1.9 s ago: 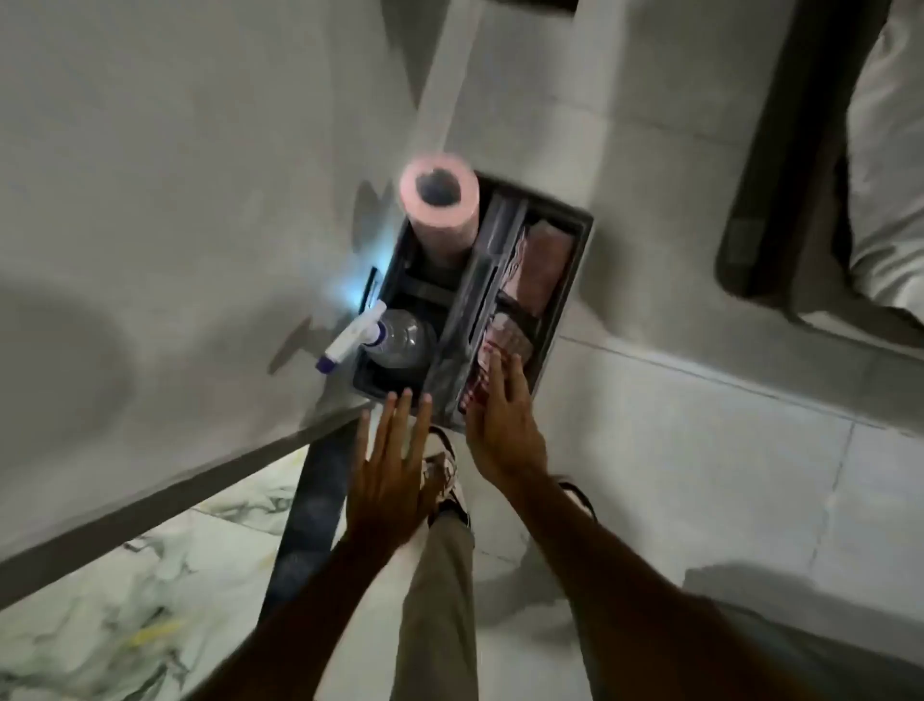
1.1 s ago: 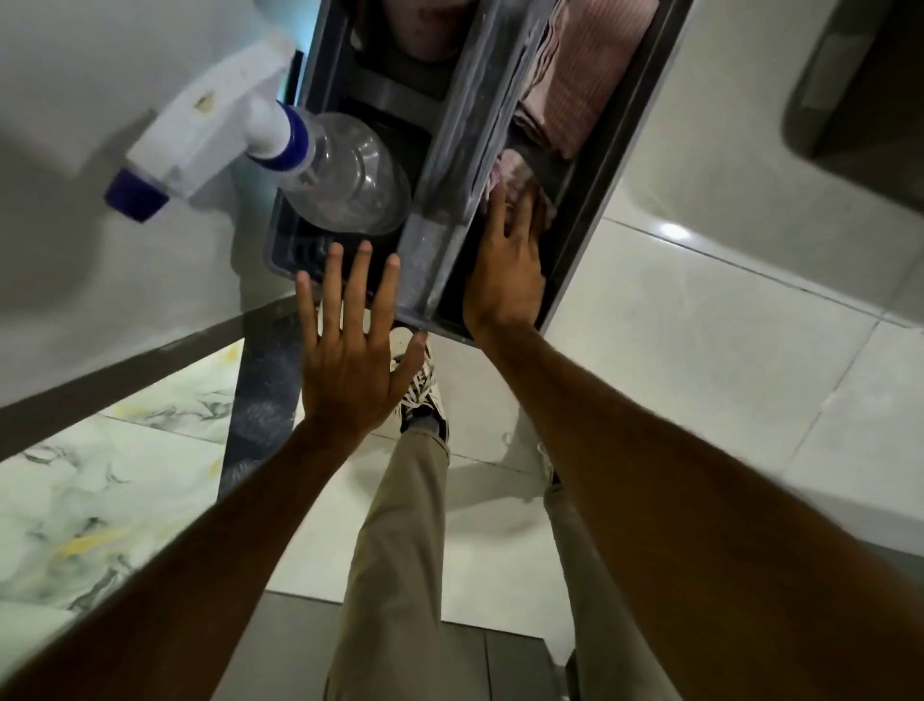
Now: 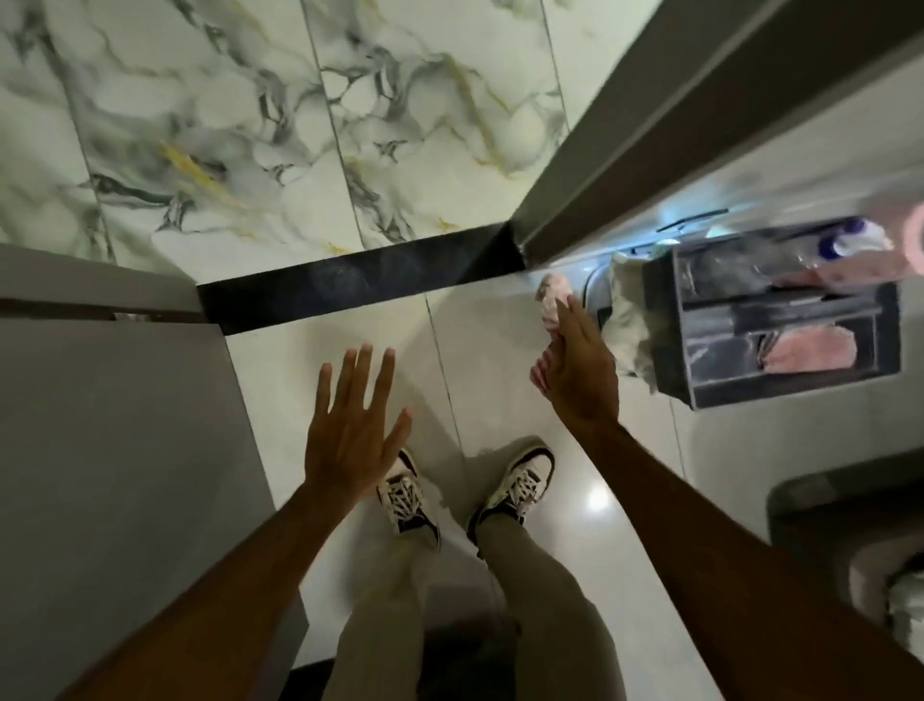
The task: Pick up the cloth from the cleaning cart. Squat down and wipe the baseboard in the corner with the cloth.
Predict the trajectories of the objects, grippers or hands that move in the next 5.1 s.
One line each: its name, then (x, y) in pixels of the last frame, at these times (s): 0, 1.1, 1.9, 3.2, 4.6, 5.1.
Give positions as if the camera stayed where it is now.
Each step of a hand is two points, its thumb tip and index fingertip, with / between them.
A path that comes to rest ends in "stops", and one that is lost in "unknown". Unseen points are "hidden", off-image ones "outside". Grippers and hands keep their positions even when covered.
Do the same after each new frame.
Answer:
red and white checked cloth: (553, 315) (448, 267) (499, 243) (455, 241) (403, 296) (337, 274)
left hand: (414, 402)/(384, 349) (424, 342)/(424, 312) (424, 336)/(422, 309) (419, 327)/(411, 301) (368, 351)/(354, 327) (360, 349)/(343, 329)
right hand: (546, 347)/(564, 299) (444, 289)/(440, 265) (479, 256)/(496, 237) (441, 258)/(450, 236) (402, 319)/(399, 298) (339, 298)/(331, 274)

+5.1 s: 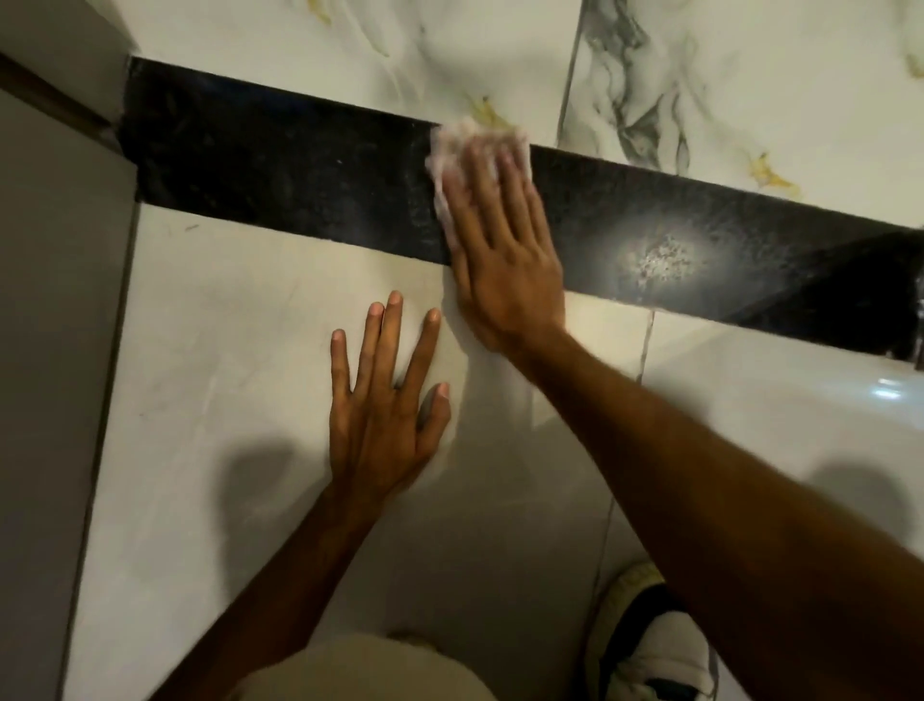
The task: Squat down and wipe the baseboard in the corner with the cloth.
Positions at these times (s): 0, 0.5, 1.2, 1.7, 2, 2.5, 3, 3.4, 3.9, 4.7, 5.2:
red and white checked cloth: (478, 166) (458, 130) (374, 194) (268, 127) (340, 176) (220, 164) (353, 202) (430, 177) (668, 199) (918, 275) (777, 555)
left hand: (440, 377)/(422, 311) (376, 368)/(345, 306) (367, 363)/(324, 305) (300, 356)/(244, 307) (304, 355)/(242, 310) (297, 358)/(233, 313) (314, 361)/(268, 310) (403, 378)/(374, 311) (538, 396)/(542, 322) (611, 391)/(633, 319) (803, 560)/(810, 420)
right hand: (453, 230)/(460, 163) (424, 180)/(440, 113) (371, 269)/(357, 202) (258, 189)/(255, 121) (337, 246)/(327, 182) (238, 235)/(213, 172) (355, 277)/(337, 211) (422, 251)/(412, 183) (636, 253)/(656, 194) (854, 289)/(908, 257) (750, 632)/(769, 520)

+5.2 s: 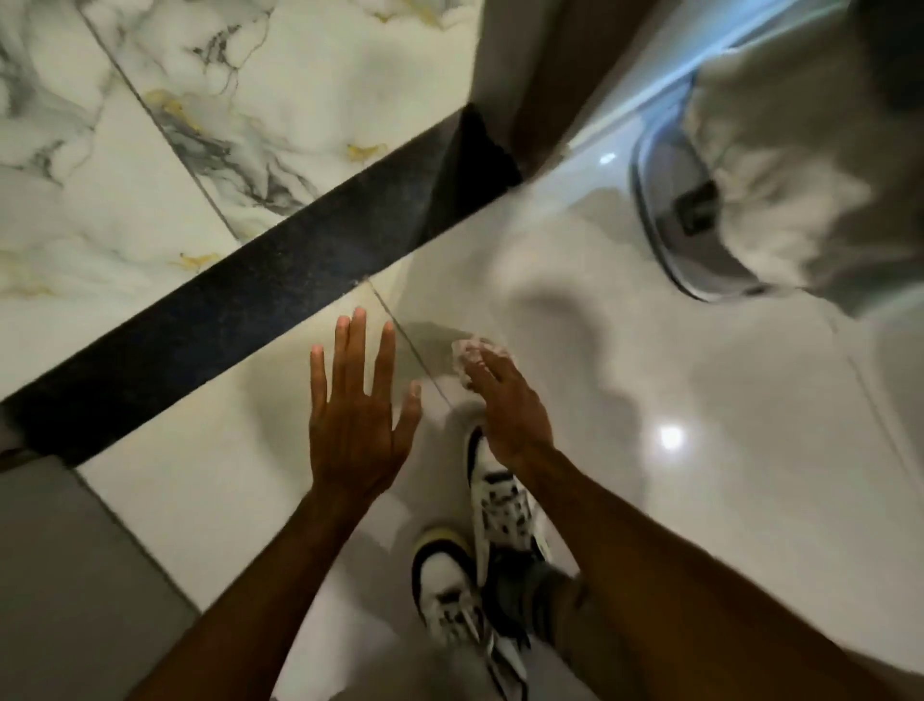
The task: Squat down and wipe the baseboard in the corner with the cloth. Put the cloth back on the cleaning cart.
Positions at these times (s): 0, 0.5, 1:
red and white checked cloth: (478, 360) hidden outside

